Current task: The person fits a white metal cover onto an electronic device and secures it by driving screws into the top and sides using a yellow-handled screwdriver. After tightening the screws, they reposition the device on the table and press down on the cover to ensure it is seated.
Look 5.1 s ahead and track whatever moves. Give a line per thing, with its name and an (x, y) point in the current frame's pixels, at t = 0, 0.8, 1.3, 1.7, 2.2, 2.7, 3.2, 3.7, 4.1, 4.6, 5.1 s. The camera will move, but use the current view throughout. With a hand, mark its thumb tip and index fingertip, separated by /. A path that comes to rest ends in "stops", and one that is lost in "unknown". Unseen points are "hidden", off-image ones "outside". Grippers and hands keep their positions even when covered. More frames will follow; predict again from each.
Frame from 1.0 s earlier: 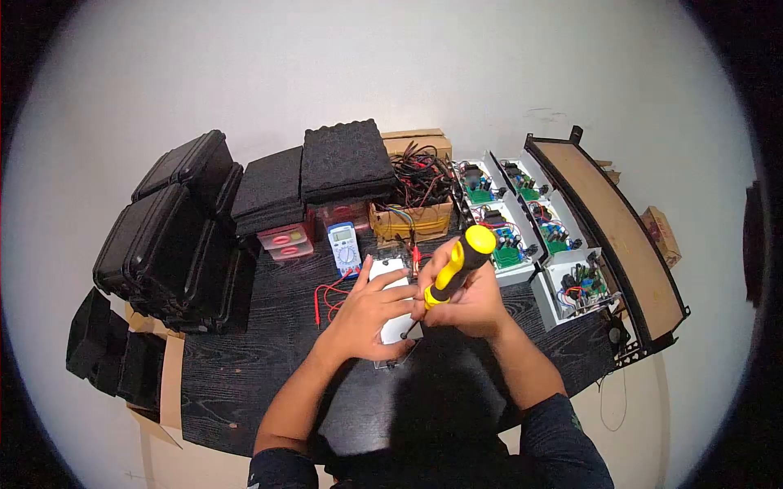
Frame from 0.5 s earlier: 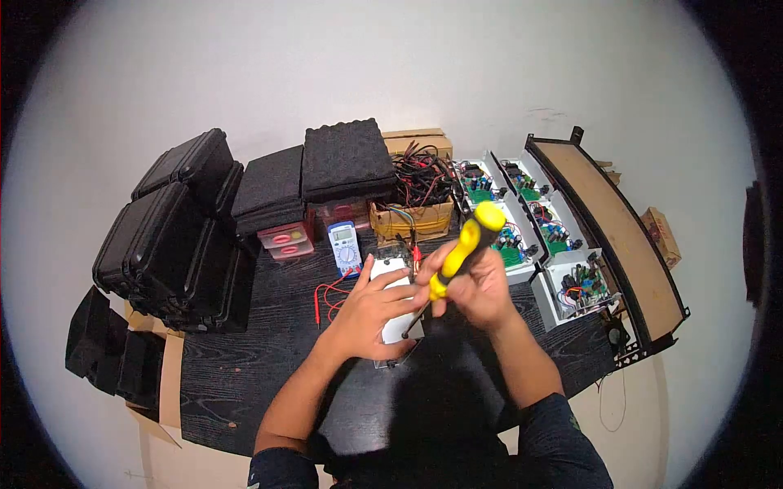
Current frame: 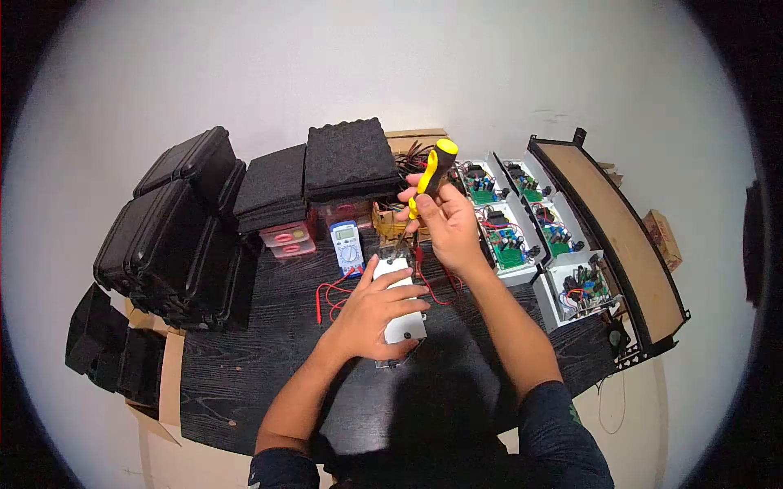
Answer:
yellow and black screwdriver: (421, 196) (410, 194) (454, 252) (469, 286) (471, 288) (471, 288) (471, 288) (471, 288) (471, 288) (471, 288) (464, 264)
electronic device with white metal cover: (398, 306) (397, 305) (396, 306) (396, 307) (362, 313) (340, 330) (371, 347) (372, 346) (376, 348) (408, 351) (408, 350)
left hand: (411, 344)/(425, 309) (407, 344)/(427, 309) (405, 345)/(425, 309) (404, 340)/(423, 310) (374, 347)/(383, 317) (301, 329)/(307, 292) (326, 360)/(330, 322) (327, 357)/(331, 323) (338, 362)/(339, 326) (380, 379)/(375, 330) (377, 388)/(377, 333)
right hand: (420, 195)/(408, 180) (400, 199)/(394, 189) (449, 259)/(453, 237) (470, 299)/(473, 276) (434, 321)/(437, 309) (380, 339)/(368, 325) (412, 355)/(408, 332) (417, 330)/(412, 313) (423, 359)/(426, 336) (480, 332)/(483, 316) (455, 290)/(466, 286)

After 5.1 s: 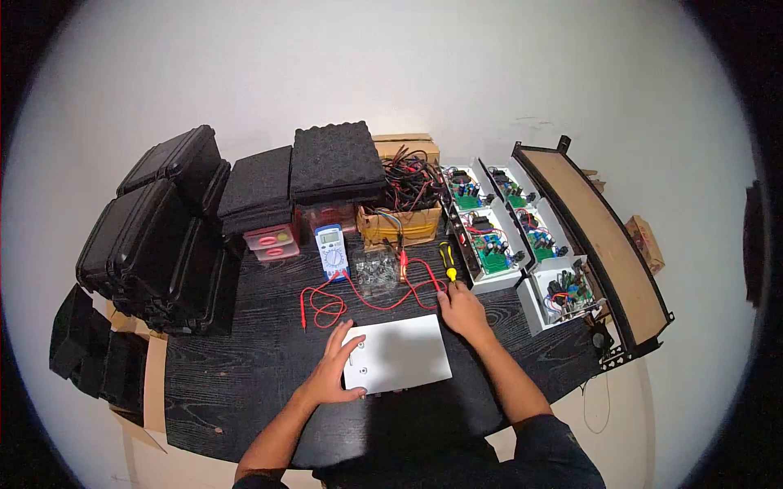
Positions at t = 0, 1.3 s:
yellow and black screwdriver: (450, 269) (449, 252)
electronic device with white metal cover: (395, 355) (478, 345)
left hand: (365, 392)/(364, 337) (448, 388)/(453, 321)
right hand: (441, 294)/(451, 290) (457, 348)/(468, 315)

